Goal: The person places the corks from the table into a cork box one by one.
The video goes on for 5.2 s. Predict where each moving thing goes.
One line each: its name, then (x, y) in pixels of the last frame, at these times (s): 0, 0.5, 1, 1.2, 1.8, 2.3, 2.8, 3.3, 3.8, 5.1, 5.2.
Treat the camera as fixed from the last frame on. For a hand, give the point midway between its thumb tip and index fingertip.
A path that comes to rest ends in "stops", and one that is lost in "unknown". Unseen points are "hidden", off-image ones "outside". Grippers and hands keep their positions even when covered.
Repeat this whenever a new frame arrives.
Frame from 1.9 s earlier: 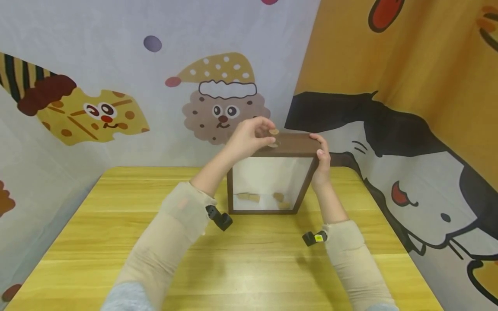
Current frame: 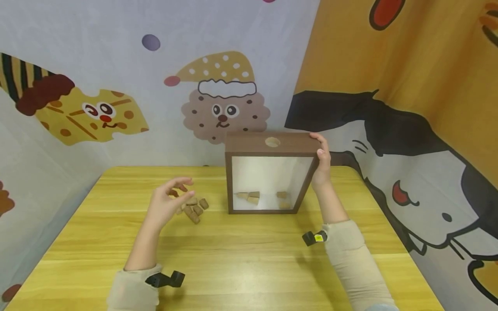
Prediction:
tan cork: (178, 209) (178, 209) (178, 209) (178, 209) (177, 207) (178, 206) (182, 199) (199, 174) (243, 145) (271, 201) (271, 201)
left hand: (193, 187) (177, 198) (174, 206) (176, 206) (177, 208) (177, 208) (181, 201) (198, 176) (241, 148) (263, 144) (256, 149)

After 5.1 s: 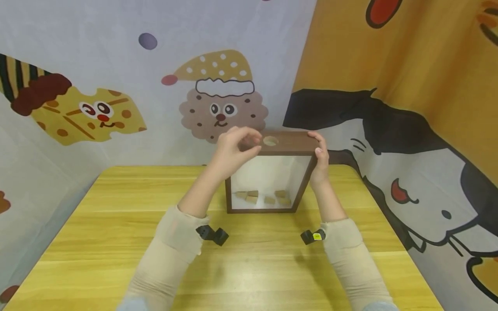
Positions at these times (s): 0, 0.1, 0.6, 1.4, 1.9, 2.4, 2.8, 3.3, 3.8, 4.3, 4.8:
tan cork: (193, 218) (193, 218) (193, 218) (193, 218) (192, 216) (191, 214) (191, 211) (198, 198) (220, 175) (244, 146) (264, 132)
left hand: (260, 143) (253, 148) (213, 184) (192, 215) (194, 218) (194, 217) (192, 213) (199, 202) (221, 177) (245, 149) (265, 134)

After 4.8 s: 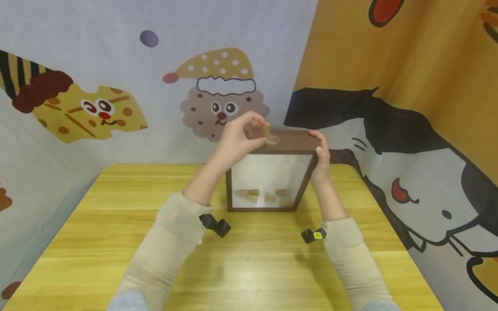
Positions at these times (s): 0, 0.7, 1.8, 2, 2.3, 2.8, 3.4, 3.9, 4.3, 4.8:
tan cork: (265, 130) (284, 203) stops
tan cork: (188, 209) (188, 209) (188, 209) (188, 209) (188, 209) (188, 209) (185, 207) (186, 207) (188, 205) (197, 195)
left hand: (267, 133) (274, 135) (223, 163) (209, 172) (193, 188) (184, 203) (188, 209) (187, 210) (188, 208) (197, 198)

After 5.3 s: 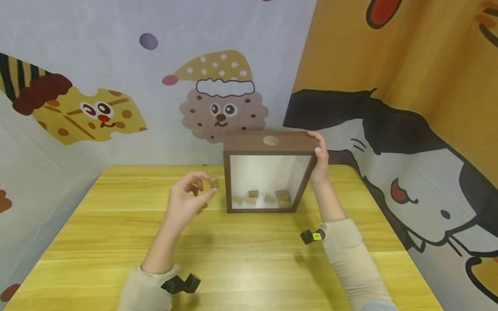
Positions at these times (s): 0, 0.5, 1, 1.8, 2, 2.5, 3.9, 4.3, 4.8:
tan cork: (214, 183) (240, 157) (263, 136) (272, 137) (265, 194) stops
left hand: (214, 185) (240, 161) (263, 139) (271, 135) (271, 135) (261, 148) (196, 201) (198, 207) (199, 208)

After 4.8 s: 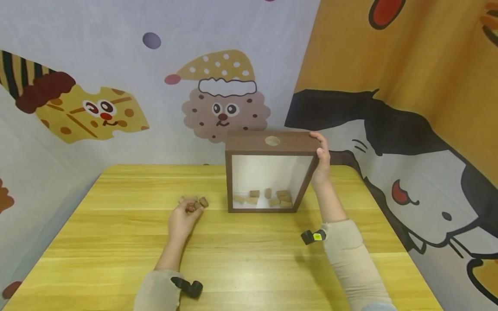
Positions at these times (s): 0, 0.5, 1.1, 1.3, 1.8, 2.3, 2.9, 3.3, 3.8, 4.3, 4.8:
tan cork: (198, 206) (197, 206) (203, 195) (210, 186) (237, 160) (258, 138) (272, 129) (273, 136) (258, 202) stops
left hand: (200, 207) (199, 208) (204, 195) (212, 188) (238, 162) (258, 139) (273, 129) (274, 135) (270, 135) (235, 161) (196, 182)

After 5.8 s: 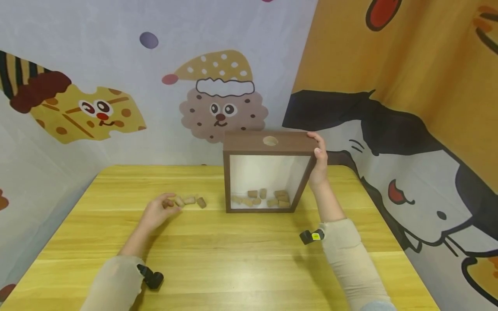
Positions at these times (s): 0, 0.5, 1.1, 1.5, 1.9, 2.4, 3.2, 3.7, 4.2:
tan cork: (179, 201) (178, 201) (169, 198) (172, 192) (184, 184) (210, 165) (257, 131) (270, 130) (264, 189)
left hand: (179, 202) (181, 201) (171, 199) (175, 193) (187, 185) (214, 166) (260, 134) (274, 131) (274, 133)

